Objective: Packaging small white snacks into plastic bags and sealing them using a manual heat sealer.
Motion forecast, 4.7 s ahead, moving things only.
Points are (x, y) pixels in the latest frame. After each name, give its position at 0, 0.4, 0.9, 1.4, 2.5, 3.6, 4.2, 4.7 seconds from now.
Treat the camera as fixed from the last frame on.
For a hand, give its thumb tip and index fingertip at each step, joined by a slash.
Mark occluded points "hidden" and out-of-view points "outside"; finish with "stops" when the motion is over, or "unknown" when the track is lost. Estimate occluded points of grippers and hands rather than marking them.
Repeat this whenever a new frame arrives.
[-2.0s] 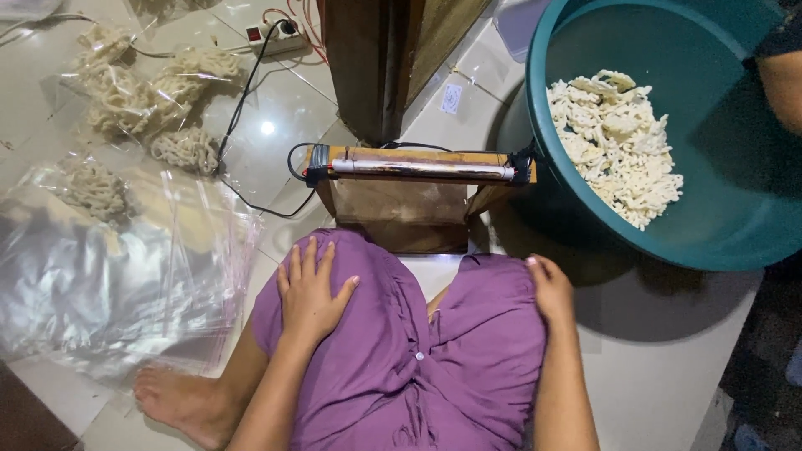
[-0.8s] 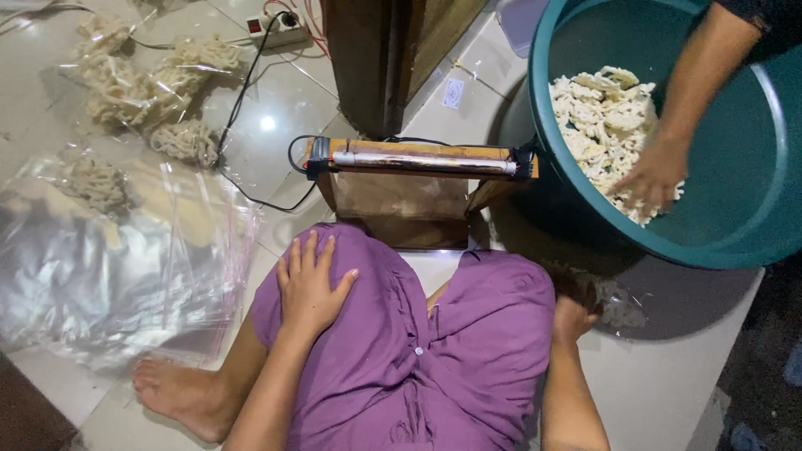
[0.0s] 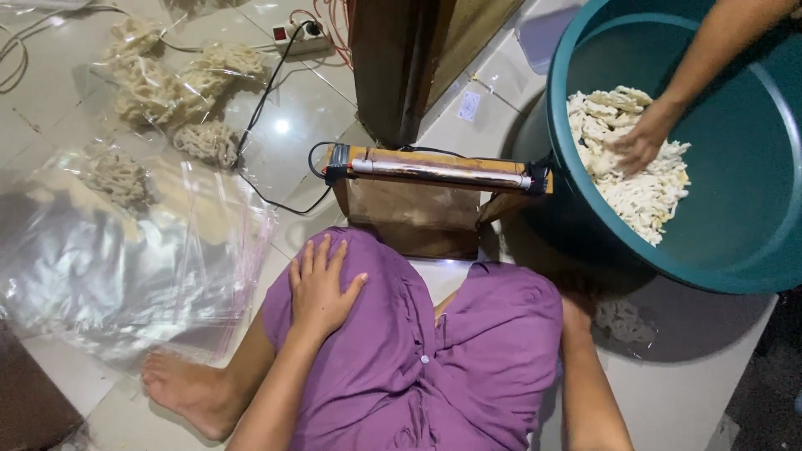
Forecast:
small clear bag of white snacks: (623, 322) (623, 322) (593, 326) (468, 377) (468, 313) (448, 305) (445, 279) (438, 272)
left hand: (365, 276)/(345, 245) (365, 279)/(344, 248) (415, 322)/(414, 269) (440, 391)/(476, 336) (444, 315)/(444, 311) (427, 286)/(426, 281) (412, 281)/(422, 280) (403, 218)/(405, 216)
right hand: (551, 309)/(549, 311) (571, 328)/(568, 334) (639, 347)/(631, 333) (504, 390)/(496, 372) (506, 336)/(515, 333) (520, 291)/(530, 291) (482, 284)/(482, 279) (483, 225)/(479, 226)

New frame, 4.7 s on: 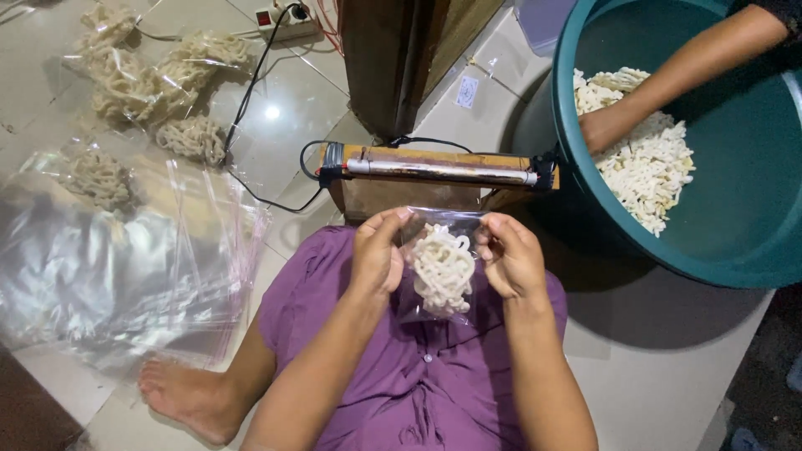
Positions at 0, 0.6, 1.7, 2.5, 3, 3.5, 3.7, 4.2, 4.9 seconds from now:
small clear bag of white snacks: (441, 267) (444, 251) (438, 295) (209, 70) stops
left hand: (405, 214)/(406, 212) (408, 187)/(407, 189) (381, 282)/(380, 272) (327, 268)/(278, 238) (351, 276)/(334, 246) (337, 276)/(334, 245) (340, 273)/(334, 244) (346, 271)/(334, 245) (346, 270)/(335, 244)
right hand: (488, 219)/(484, 220) (490, 193)/(489, 198) (479, 317)/(481, 260) (498, 302)/(510, 274) (504, 285)/(512, 272) stops

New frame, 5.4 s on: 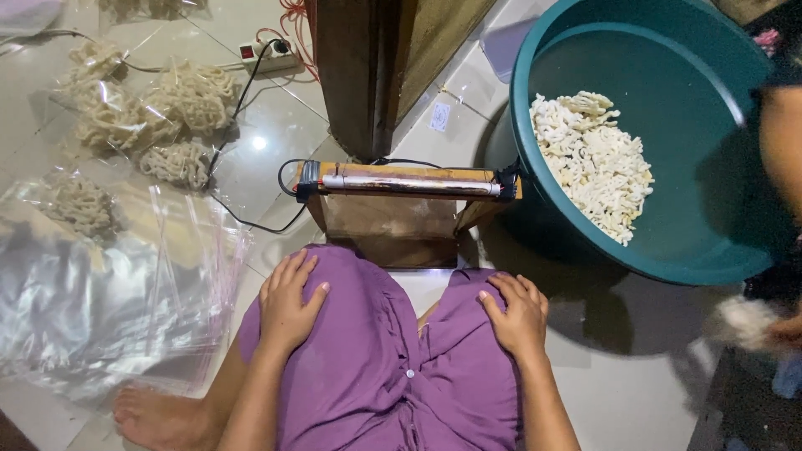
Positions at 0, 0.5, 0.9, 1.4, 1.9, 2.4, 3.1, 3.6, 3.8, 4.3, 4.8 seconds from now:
small clear bag of white snacks: hidden hidden (613, 324) (613, 324) (619, 330) (457, 383) (446, 362) (443, 360) (438, 354) (434, 337) (432, 333)
left hand: (327, 283)/(316, 258) (324, 282)/(316, 256) (326, 282)/(318, 256) (326, 284)/(317, 256) (326, 285)/(317, 257) (456, 415)/(461, 331) (419, 376)/(430, 345) (409, 342)/(407, 349) (411, 339)/(405, 310) (415, 341)/(419, 328) (412, 344)/(415, 326)
right hand: (482, 293)/(490, 281) (571, 314)/(575, 324) (548, 332)/(547, 322) (552, 326)/(568, 335) (646, 340)/(654, 330) (503, 397)/(498, 390) (488, 357)/(483, 355) (510, 337)/(503, 341) (498, 331)/(498, 332) (471, 332)/(475, 308) (466, 342)/(477, 315)

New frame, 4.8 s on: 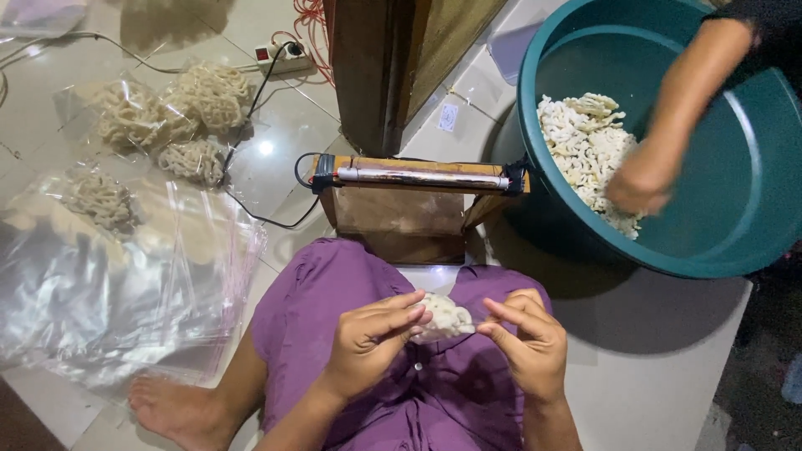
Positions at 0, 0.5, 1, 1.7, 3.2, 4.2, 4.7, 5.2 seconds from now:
small clear bag of white snacks: (441, 318) (436, 303) (428, 272) (425, 247) (415, 252) (426, 292) (412, 299) (430, 308)
left hand: (422, 328)/(425, 309) (405, 315)/(419, 305) (402, 231)/(400, 234) (392, 195)/(391, 198) (376, 200)/(375, 203) (423, 271)/(419, 276) (371, 281)/(367, 287) (444, 344)/(422, 289)
right hand: (474, 329)/(484, 302) (477, 314)/(476, 311) (472, 234)/(470, 240) (466, 197)/(467, 204) (453, 196)/(454, 200) (440, 287)/(443, 287) (465, 324)/(472, 273) (461, 353)/(449, 300)

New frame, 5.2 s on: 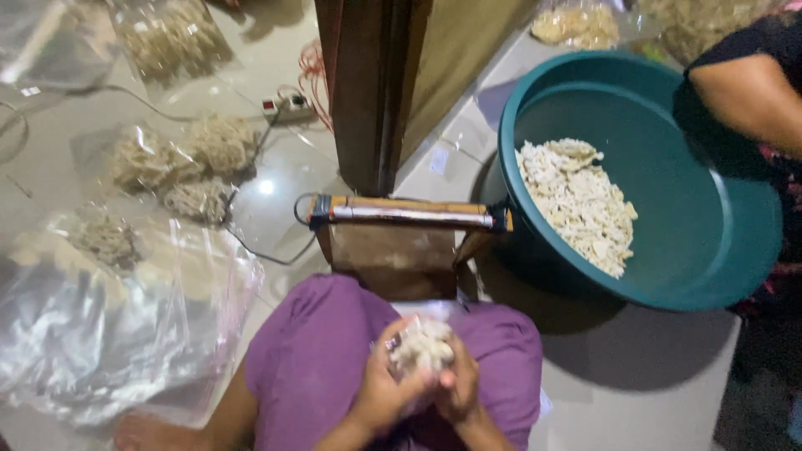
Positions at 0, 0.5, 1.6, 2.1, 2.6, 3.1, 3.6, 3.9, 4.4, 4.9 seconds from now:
small clear bag of white snacks: (421, 347) (258, 388) (272, 204) stops
small clear bag of white snacks: hidden hidden hidden hidden hidden (619, 366) (619, 366) (606, 376) (478, 412) (429, 434)
left hand: (434, 382)/(413, 327) (330, 353)/(286, 323) (336, 312)/(310, 283) (336, 315)/(311, 286) (332, 318)/(306, 289) (334, 314)/(310, 285) (335, 313)/(310, 284) (335, 313)/(311, 283) outside/(480, 361) outside/(444, 428)
right hand: (451, 392)/(440, 339) (450, 380)/(460, 317) (679, 334)/(687, 342) (765, 373)/(787, 367) (712, 370)/(731, 366) (555, 367)/(590, 378) (567, 348)/(593, 347) (572, 391)/(573, 369) (521, 423)/(493, 401) (436, 427)/(454, 420)

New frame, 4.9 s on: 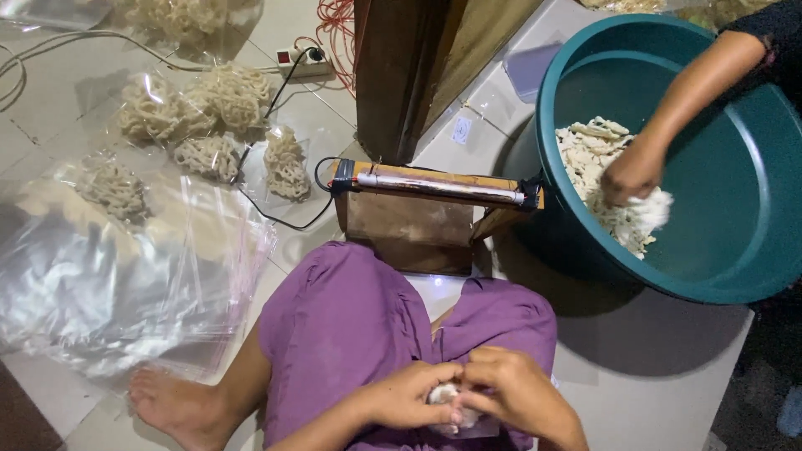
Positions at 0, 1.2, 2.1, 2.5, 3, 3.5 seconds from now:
small clear bag of white snacks: (454, 407) (468, 292) (453, 258) (442, 245) (441, 237) (463, 216)
left hand: (461, 423)/(461, 399) (432, 279)/(432, 282) (418, 259)/(418, 258) (409, 213)/(409, 214) (408, 206)/(407, 205) (439, 239)/(438, 244)
right hand: (454, 397)/(471, 391) (534, 290)/(529, 302) (489, 253)/(488, 258) (486, 220)/(485, 223) (485, 213)/(484, 216) (480, 243)/(492, 231)

